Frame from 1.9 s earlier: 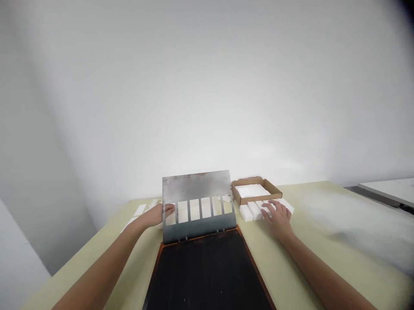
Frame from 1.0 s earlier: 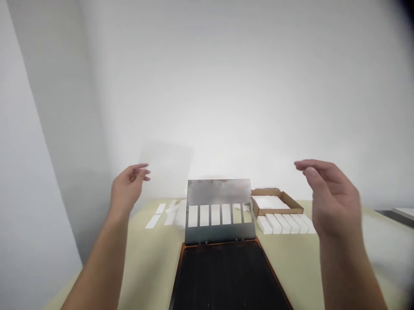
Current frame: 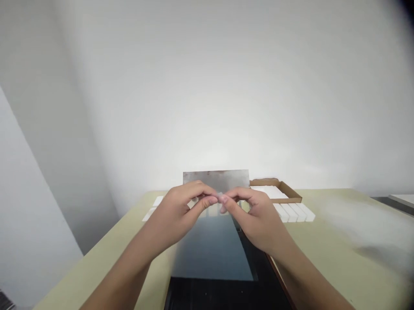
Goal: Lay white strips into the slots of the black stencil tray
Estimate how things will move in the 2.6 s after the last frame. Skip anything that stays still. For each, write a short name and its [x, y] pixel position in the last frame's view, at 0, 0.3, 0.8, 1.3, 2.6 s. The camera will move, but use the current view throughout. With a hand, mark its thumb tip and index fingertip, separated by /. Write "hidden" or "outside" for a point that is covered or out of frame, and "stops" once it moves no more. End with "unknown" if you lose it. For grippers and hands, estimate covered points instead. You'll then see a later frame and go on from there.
clear plastic backing film: [210, 243] [213, 259] [205, 268] [202, 267] [235, 287]
wide translucent white strip: [189, 250] [192, 259] [185, 276] [183, 275] [213, 280]
narrow translucent white strip: [215, 245] [213, 264] [207, 272] [202, 271] [235, 292]
narrow translucent white strip: [228, 245] [226, 264] [221, 272] [215, 272] [252, 298]
narrow translucent white strip: [239, 247] [237, 266] [231, 273] [225, 272] [268, 305]
left hand: [215, 198]/[219, 204] [217, 206]/[223, 212] [216, 221]/[223, 226] [212, 222]/[222, 224] [209, 234]/[244, 240]
right hand: [222, 198]/[220, 211] [228, 204]/[225, 215] [232, 231]/[231, 231] [223, 234]/[224, 233] [232, 231]/[234, 240]

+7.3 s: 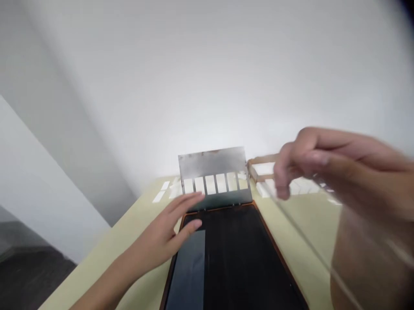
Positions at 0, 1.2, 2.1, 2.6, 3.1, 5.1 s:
clear plastic backing film: hidden [209, 225] [223, 232] [272, 233] [263, 240] [332, 180]
narrow translucent white strip: hidden [179, 220] [184, 234] [209, 237] [218, 246] [204, 254]
narrow translucent white strip: hidden [192, 225] [201, 237] [232, 241] hidden [294, 177]
narrow translucent white strip: hidden [202, 228] [216, 239] [213, 199] hidden [302, 174]
left hand: [198, 222]/[204, 197] [198, 190]/[207, 185] [182, 197]/[198, 208] [181, 241]/[193, 269] [206, 232]/[219, 217] [200, 226]/[210, 213]

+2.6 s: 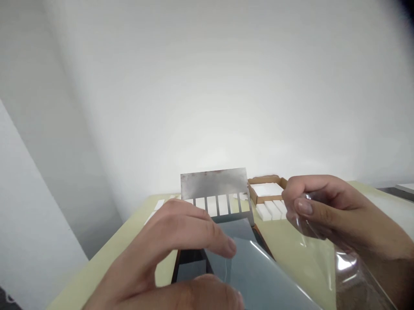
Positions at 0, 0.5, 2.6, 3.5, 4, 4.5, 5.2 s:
clear plastic backing film: [307, 271] [297, 278] [333, 207] hidden hidden [359, 202] [240, 260]
narrow translucent white strip: [243, 276] [251, 286] [221, 295] outside [221, 286] [221, 281] [215, 307]
narrow translucent white strip: [268, 280] hidden [297, 202] hidden hidden [317, 201] [213, 263]
narrow translucent white strip: [241, 232] hidden [304, 199] hidden hidden [323, 197] [230, 262]
left hand: [216, 282]/outside [235, 270]/[256, 254] [214, 260]/[223, 243] [233, 306]/[232, 274] [219, 267]/[219, 247] [217, 256]/[218, 239] [217, 213]/[218, 213]
right hand: [293, 202]/[294, 216] [261, 236]/[261, 236] [328, 167]/[331, 173] unknown

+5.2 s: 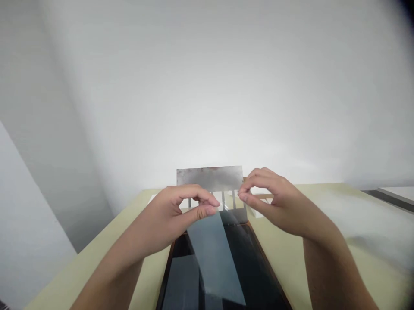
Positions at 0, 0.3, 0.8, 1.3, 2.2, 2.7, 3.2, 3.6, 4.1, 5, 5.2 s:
clear plastic backing film: [236, 254] [234, 254] [243, 262] [246, 267] [248, 267] [252, 279] [257, 280] [260, 288] [258, 288] [257, 290] [259, 293]
narrow translucent white strip: [209, 257] [203, 254] [213, 256] [217, 260] [219, 261] [226, 266] [227, 271] [230, 272] [224, 282] [227, 279] [228, 278]
narrow translucent white strip: [226, 256] [220, 256] [227, 261] [233, 266] [234, 269] [238, 281] [241, 282] [243, 285] [243, 288] [242, 292] [242, 294]
left hand: [215, 208]/[215, 208] [216, 205]/[216, 210] [219, 214]/[224, 220] [213, 219]/[234, 222] [212, 220]/[234, 221] [216, 220]/[226, 222] [217, 228]/[237, 236] [214, 227]/[236, 244] [217, 230]/[241, 230] [211, 228]/[237, 250] [209, 230]/[233, 254]
right hand: [243, 198]/[241, 199] [225, 212]/[221, 218] [227, 217]/[231, 230] [227, 216]/[230, 228] [227, 218]/[231, 230] [230, 225]/[232, 238] [231, 230]/[234, 240] [232, 233]/[234, 245] [234, 225]/[236, 241] [231, 233]/[236, 246] [233, 235]/[238, 249]

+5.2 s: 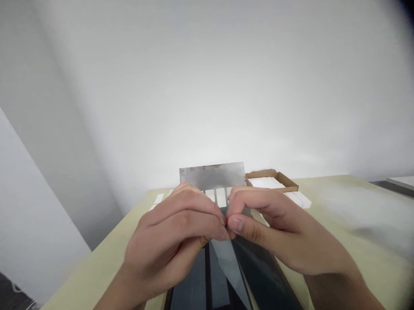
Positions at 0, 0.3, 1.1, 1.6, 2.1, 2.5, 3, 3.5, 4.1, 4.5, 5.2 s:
clear plastic backing film: [254, 276] [267, 271] [281, 256] [291, 225] [334, 199] [320, 201] [315, 200] [307, 203] [306, 205] [255, 236] [232, 229]
narrow translucent white strip: [226, 263] [230, 271] [248, 269] [247, 251] [247, 240] [253, 235] [255, 301] [235, 270] [237, 262] [233, 264] [233, 264]
narrow translucent white strip: [239, 276] [256, 277] [218, 230] [243, 194] [290, 179] [273, 188] [272, 189] [262, 193] [263, 199] [234, 230] [211, 226]
left hand: [208, 222]/[230, 242] [201, 222]/[224, 246] [196, 235]/[228, 270] unknown
right hand: [230, 225]/[235, 238] [247, 209]/[255, 233] [272, 191]/[283, 214] [280, 161]/[286, 176] [334, 159]/[336, 170] [327, 155]/[325, 166] [321, 156]/[318, 165] [310, 158]/[310, 166] [305, 159]/[309, 172] [248, 189]/[253, 200] [228, 190]/[229, 199]

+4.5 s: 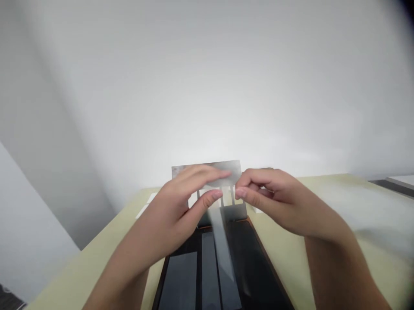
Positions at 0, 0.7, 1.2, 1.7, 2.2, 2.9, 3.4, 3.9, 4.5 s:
clear plastic backing film: [246, 250] [219, 241] [231, 249] [235, 254] [235, 255] [241, 259] [264, 251] [286, 192] [351, 208]
narrow translucent white strip: [221, 241] [195, 236] [214, 250] [212, 251] [212, 254] [215, 261] [229, 256] [239, 214] [239, 229]
left hand: [219, 192]/[229, 175] [209, 190]/[209, 191] [211, 198]/[214, 202] [208, 199]/[219, 204] [207, 206]/[221, 211] [206, 207]/[226, 210] [188, 208]/[202, 238] [201, 221]/[213, 221] [239, 200]/[244, 200]
right hand: [239, 193]/[245, 204] [216, 193]/[217, 203] [218, 202]/[220, 213] [215, 210]/[217, 220] [218, 203]/[221, 222] [222, 202]/[225, 221] [247, 174]/[244, 192] [301, 157]/[299, 163] [343, 155]/[337, 160]

